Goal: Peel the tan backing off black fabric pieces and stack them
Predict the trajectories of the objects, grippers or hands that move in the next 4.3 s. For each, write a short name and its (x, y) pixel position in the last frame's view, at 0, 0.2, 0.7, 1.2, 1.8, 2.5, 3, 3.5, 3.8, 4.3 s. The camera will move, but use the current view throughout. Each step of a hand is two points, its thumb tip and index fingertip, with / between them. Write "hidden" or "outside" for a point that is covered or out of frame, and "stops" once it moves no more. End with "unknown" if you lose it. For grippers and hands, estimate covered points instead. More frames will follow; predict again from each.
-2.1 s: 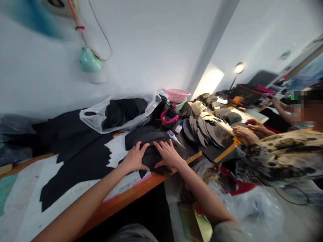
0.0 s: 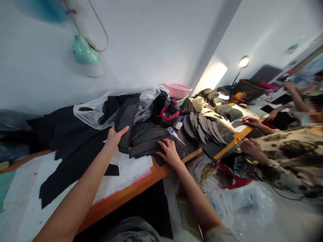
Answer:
stack of curved black fabric pieces: (149, 141) (147, 141) (151, 144) (151, 147) (151, 146) (150, 140) (149, 144) (151, 145) (150, 145) (155, 143)
left hand: (131, 128)/(128, 125) (142, 144)/(140, 136) (153, 161)/(150, 145) (155, 149)/(150, 138) (147, 149)/(145, 146) (148, 158)/(152, 138) (145, 158)/(146, 138) (146, 160)/(148, 137) (144, 162)/(146, 139) (146, 165)/(143, 144)
right hand: (157, 152)/(158, 142) (168, 144)/(167, 139) (163, 152)/(167, 143) (162, 164)/(163, 147) (162, 157)/(159, 143) (157, 158)/(156, 141) (154, 160)/(154, 142) (155, 142)/(157, 140) (155, 144)/(155, 141) (168, 134)/(166, 131)

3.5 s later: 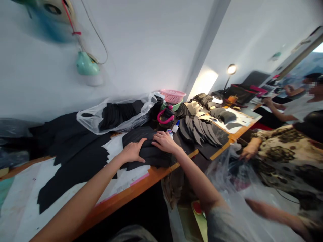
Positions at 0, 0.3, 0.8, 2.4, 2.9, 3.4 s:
stack of curved black fabric pieces: (148, 147) (147, 148) (152, 145) (142, 141) (142, 140) (145, 144)
left hand: (143, 162)/(145, 140) (142, 165)/(143, 141) (144, 167)/(140, 146) (142, 147)/(133, 129) (142, 148)/(136, 130) (144, 158)/(140, 131)
right hand: (151, 144)/(153, 143) (152, 146)/(152, 143) (164, 136)/(162, 133) (151, 149)/(140, 126) (151, 149)/(139, 126) (153, 155)/(140, 131)

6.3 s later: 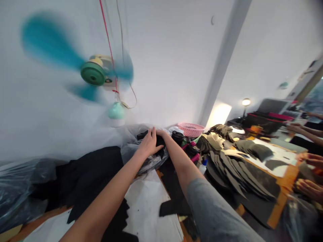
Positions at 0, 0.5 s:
left hand: (160, 145)/(155, 127) (162, 156)/(162, 142)

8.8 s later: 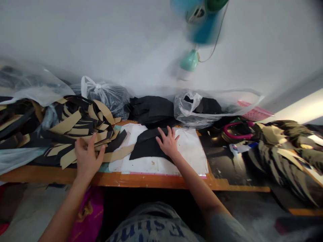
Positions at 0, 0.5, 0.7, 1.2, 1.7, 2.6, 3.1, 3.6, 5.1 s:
fanned stack of flat black fabric pieces: (150, 146) (156, 146) (154, 145) (154, 144) (155, 151) (158, 159) stops
black fabric strip with tan backing: hidden (83, 173) (83, 173) (83, 173) (83, 173) (83, 173) (83, 173) (112, 199) (149, 204)
left hand: (105, 146)/(95, 134) (145, 142)/(144, 134) (143, 132)/(143, 131) (149, 136)/(144, 132) (151, 141)/(149, 138) (148, 157)/(149, 155) (119, 171)/(117, 165) (98, 212)/(99, 196) (150, 192)/(156, 181)
right hand: (157, 138)/(158, 129) (170, 133)/(172, 128) (170, 136)/(174, 132) (162, 127)/(166, 124) (169, 141)/(168, 138) (178, 155)/(166, 151) (171, 177)/(167, 169) (158, 195)/(153, 186) (186, 197)/(183, 189)

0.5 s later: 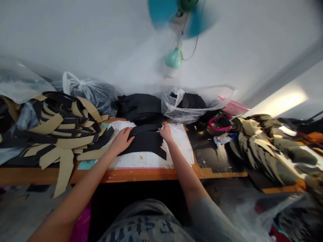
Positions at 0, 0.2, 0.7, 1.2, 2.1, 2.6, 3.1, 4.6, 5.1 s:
fanned stack of flat black fabric pieces: (145, 141) (144, 141) (144, 140) (144, 147) (146, 153) stops
black fabric strip with tan backing: (65, 171) (65, 171) (65, 171) (65, 171) (65, 171) (65, 171) (96, 193) (136, 193) (149, 186)
left hand: (133, 137)/(133, 130) (131, 128)/(131, 127) (138, 132)/(133, 128) (139, 136)/(138, 134) (134, 150)/(136, 148) (106, 167)/(103, 161) (81, 206)/(82, 191) (137, 183)/(142, 173) (148, 190)/(149, 169)
right hand: (159, 129)/(161, 124) (159, 131)/(162, 127) (150, 123)/(155, 120) (157, 136)/(156, 134) (164, 147)/(153, 144) (158, 168)/(153, 161) (144, 185)/(139, 177) (170, 184)/(168, 178) (157, 184)/(159, 187)

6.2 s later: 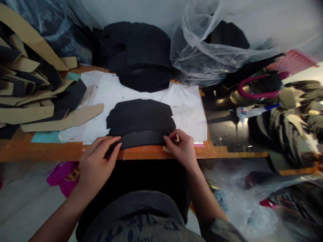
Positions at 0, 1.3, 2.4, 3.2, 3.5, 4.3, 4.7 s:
black fabric strip with tan backing: (143, 138) (138, 141) (201, 135) stops
black fabric strip with tan backing: hidden hidden outside outside (112, 169) (141, 185) (147, 182)
tan backing paper: (174, 142) (165, 142) (164, 160) (149, 169) (150, 176) (171, 182) (162, 196)
left hand: (119, 144)/(121, 138) (122, 147)/(121, 138) (54, 120)/(55, 113) (22, 116)/(13, 111) (113, 168)/(119, 168) (106, 163)/(102, 161) (121, 164)/(123, 165)
right hand: (166, 136)/(169, 141) (159, 141)/(160, 139) (154, 155)/(149, 146) (137, 166)/(135, 159) (135, 170)/(127, 165) (177, 153)/(178, 164) (179, 165)/(169, 169)

